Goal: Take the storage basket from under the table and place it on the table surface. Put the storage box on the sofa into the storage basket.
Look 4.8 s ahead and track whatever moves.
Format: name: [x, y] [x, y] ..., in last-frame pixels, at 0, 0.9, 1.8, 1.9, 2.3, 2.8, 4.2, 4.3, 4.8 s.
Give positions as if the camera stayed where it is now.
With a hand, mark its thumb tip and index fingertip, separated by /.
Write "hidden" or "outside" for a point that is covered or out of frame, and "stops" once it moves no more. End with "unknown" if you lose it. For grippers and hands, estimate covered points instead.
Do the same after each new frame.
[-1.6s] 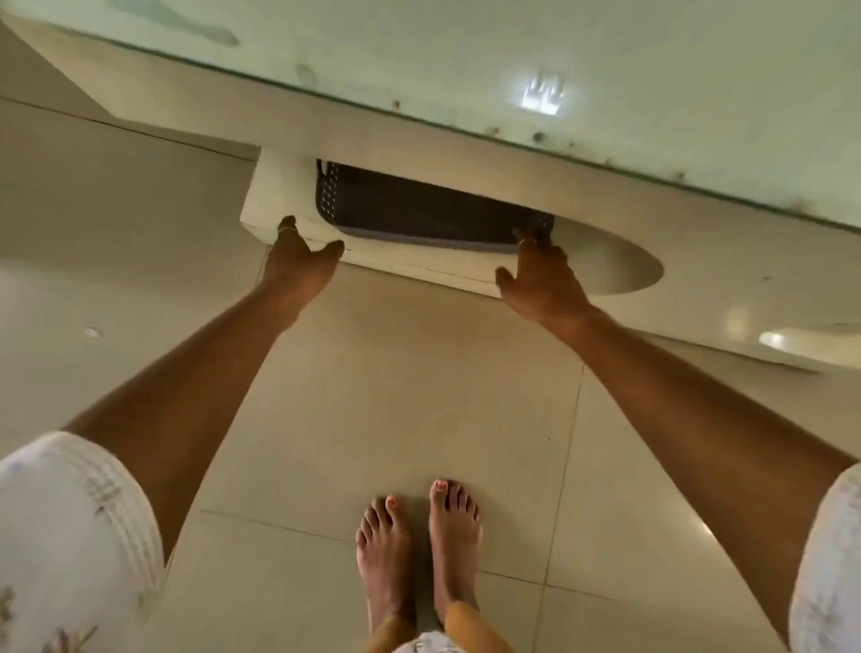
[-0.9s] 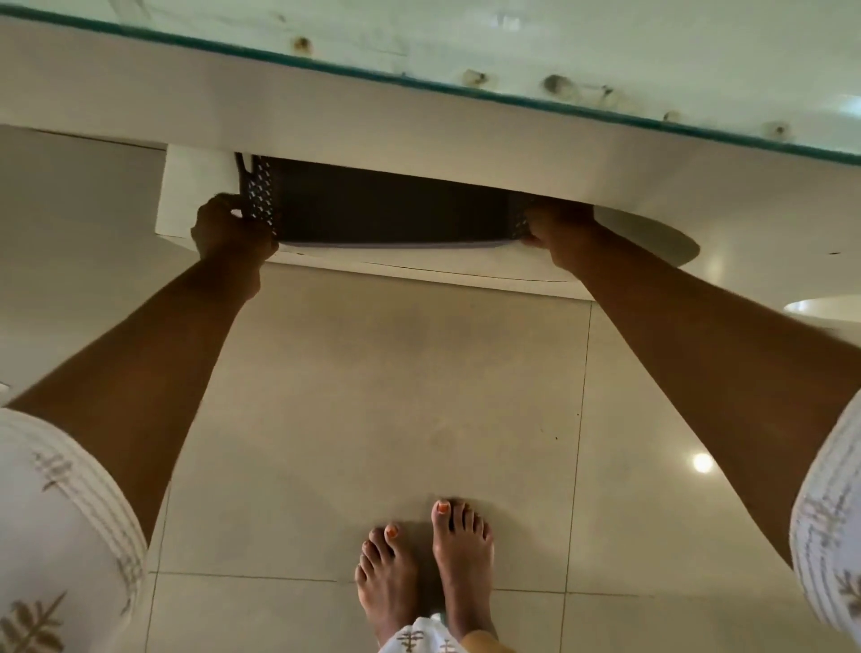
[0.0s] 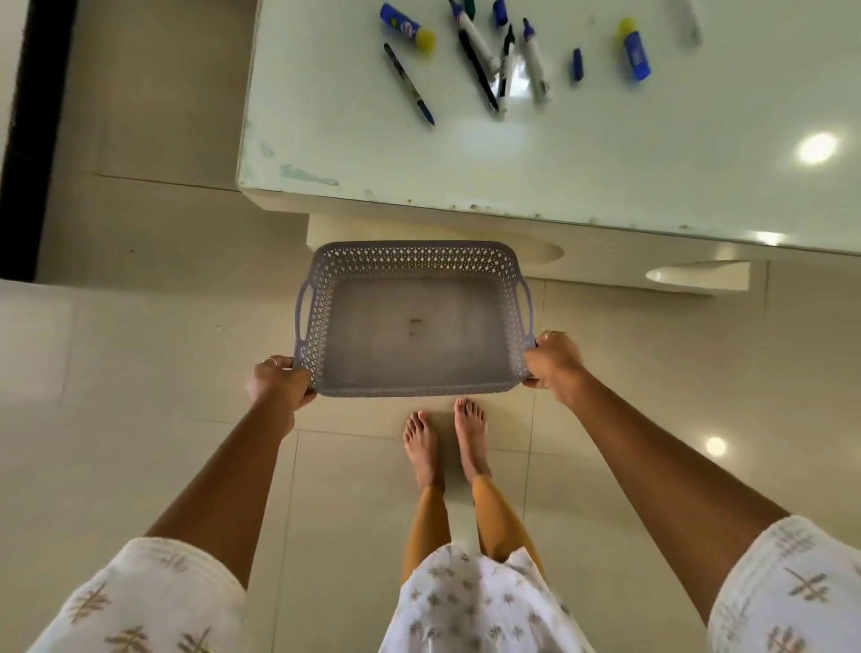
gray perforated storage basket: [414, 320] [656, 243] [841, 147] [834, 146] [821, 150] [838, 141] stops
left hand: [316, 377]/[302, 364] [520, 278]/[526, 255] [775, 181]/[755, 171] [769, 180]/[750, 172] [758, 189]/[733, 180] [778, 178]/[758, 154] outside outside outside
right hand: [526, 362]/[524, 355] [776, 345]/[775, 344] outside outside outside outside outside outside outside

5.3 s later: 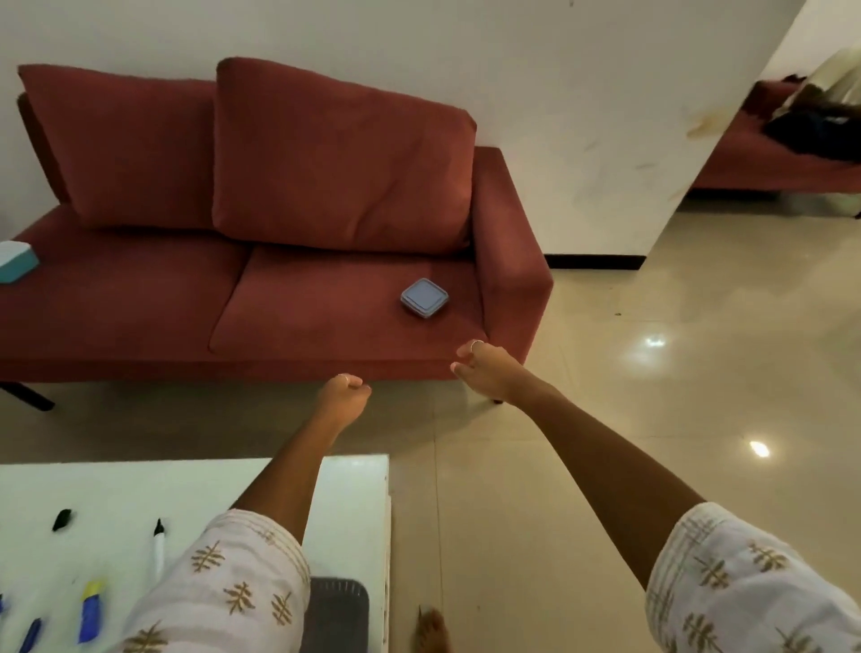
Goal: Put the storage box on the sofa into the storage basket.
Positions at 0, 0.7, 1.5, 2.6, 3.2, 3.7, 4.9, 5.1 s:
blue square lidded box: [424, 298] [424, 298] [422, 301] [274, 460] outside outside outside outside
left hand: [365, 386]/[361, 382] [383, 286]/[381, 290] [388, 305]/[387, 312] [230, 577]/[200, 605] outside outside [174, 517]/[137, 552] [172, 376]/[131, 398]
right hand: [452, 366]/[461, 354] [436, 279]/[438, 283] [438, 291]/[438, 294] [291, 426]/[290, 435] outside outside [193, 445]/[188, 440] [194, 326]/[186, 326]

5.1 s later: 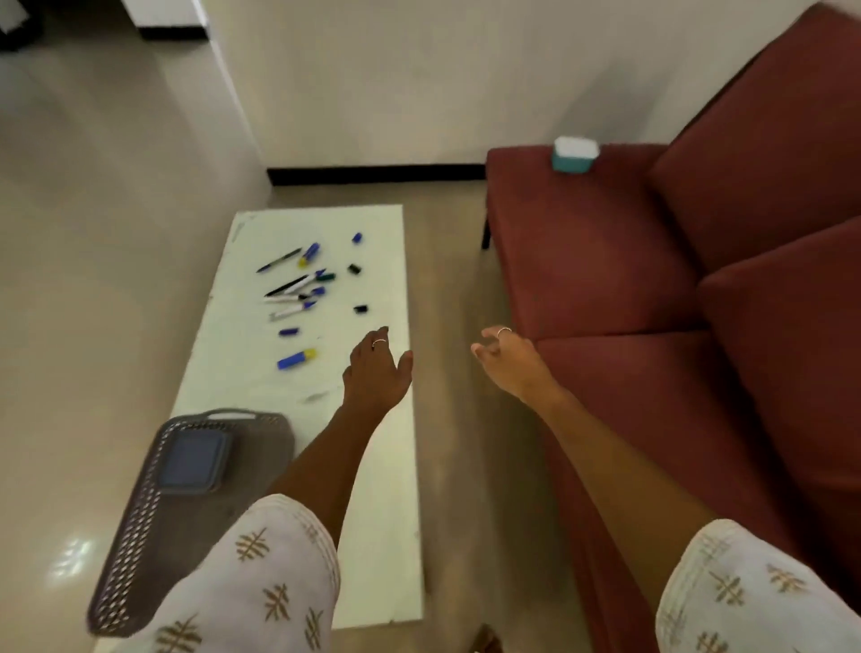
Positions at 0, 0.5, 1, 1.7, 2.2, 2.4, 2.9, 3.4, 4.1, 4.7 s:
teal box with white lid: [574, 155] [574, 155] [574, 155] [574, 155] [573, 154] [569, 154] [508, 135] [374, 161] [238, 384] [245, 475]
left hand: [406, 353]/[381, 328] [539, 258]/[514, 237] [557, 137]/[536, 125] [529, 113]/[518, 112] [517, 135]/[507, 139] [506, 142]/[494, 145] [460, 136]/[447, 142] [331, 187]/[316, 202] [241, 463]/[231, 495] [227, 522]/[218, 540]
right hand: [475, 345]/[485, 334] [619, 267]/[618, 267] [611, 127]/[611, 135] [591, 137]/[594, 146] [587, 157]/[589, 164] [584, 164]/[587, 161] [534, 136]/[530, 132] [401, 147]/[393, 143] [243, 337]/[228, 341] [258, 449]/[254, 439]

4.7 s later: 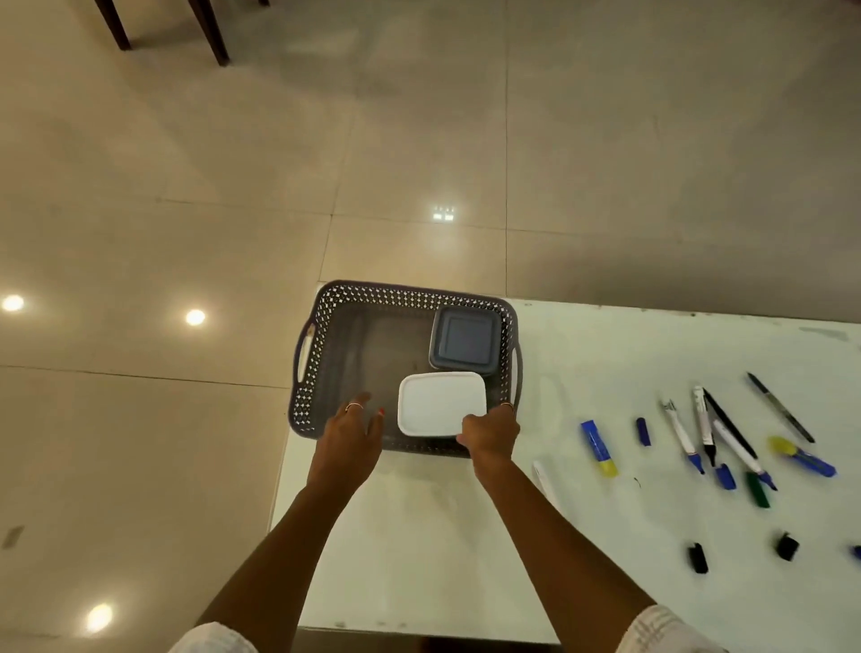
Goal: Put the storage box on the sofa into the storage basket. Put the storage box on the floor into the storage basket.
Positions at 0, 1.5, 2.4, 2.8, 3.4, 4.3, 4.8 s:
teal box with white lid: [443, 404] [481, 406] stops
left hand: [379, 411]/[369, 396] [494, 437]/[466, 416] outside outside outside outside outside
right hand: [467, 426]/[483, 414] [597, 464]/[589, 451] outside outside outside outside outside

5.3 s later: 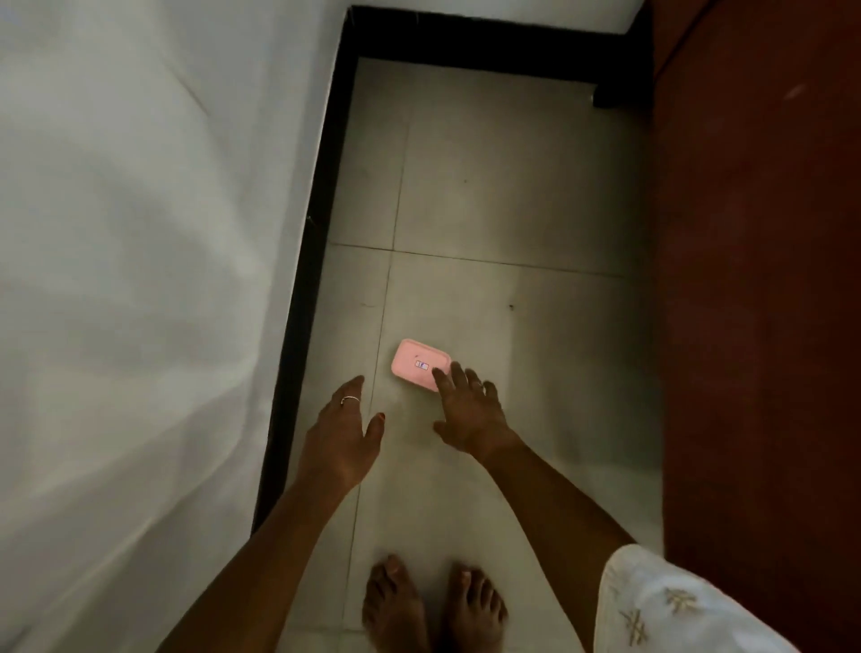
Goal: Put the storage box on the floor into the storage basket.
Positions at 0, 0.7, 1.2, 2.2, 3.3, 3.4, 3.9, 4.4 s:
small pink box: [422, 365] [504, 348] hidden hidden hidden hidden hidden hidden
left hand: [383, 411]/[360, 372] [402, 391]/[369, 325] unknown
right hand: [436, 421]/[440, 364] [505, 402]/[528, 291] unknown

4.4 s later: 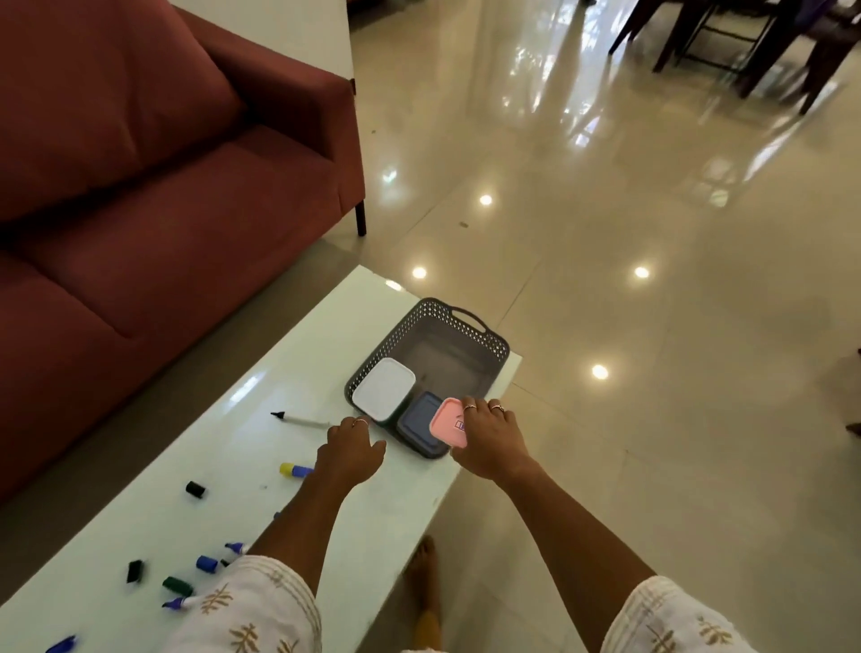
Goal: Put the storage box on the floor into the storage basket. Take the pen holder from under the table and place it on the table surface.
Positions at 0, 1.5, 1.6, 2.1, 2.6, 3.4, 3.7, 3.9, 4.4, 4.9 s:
small pink box: [453, 421] [401, 357] stops
mauve compartmented pen holder: hidden hidden hidden hidden hidden [479, 418] [479, 418] [479, 418] [460, 418] [486, 431]
left hand: [382, 438]/[362, 416] [351, 408]/[331, 411] [354, 410]/[334, 411] [390, 449]/[367, 446] [468, 536]/[438, 527] [548, 486]/[519, 480] [514, 466]/[488, 460] [494, 450]/[469, 443] [463, 449]/[438, 442] [482, 464]/[457, 458]
right hand: [454, 445]/[464, 395] [402, 357]/[412, 346] [404, 357]/[411, 344] [443, 365]/[447, 350] [529, 435]/[526, 421] [581, 445]/[577, 438] [532, 435]/[529, 426] [504, 429]/[502, 420] [470, 397]/[466, 393] [502, 425]/[493, 421]

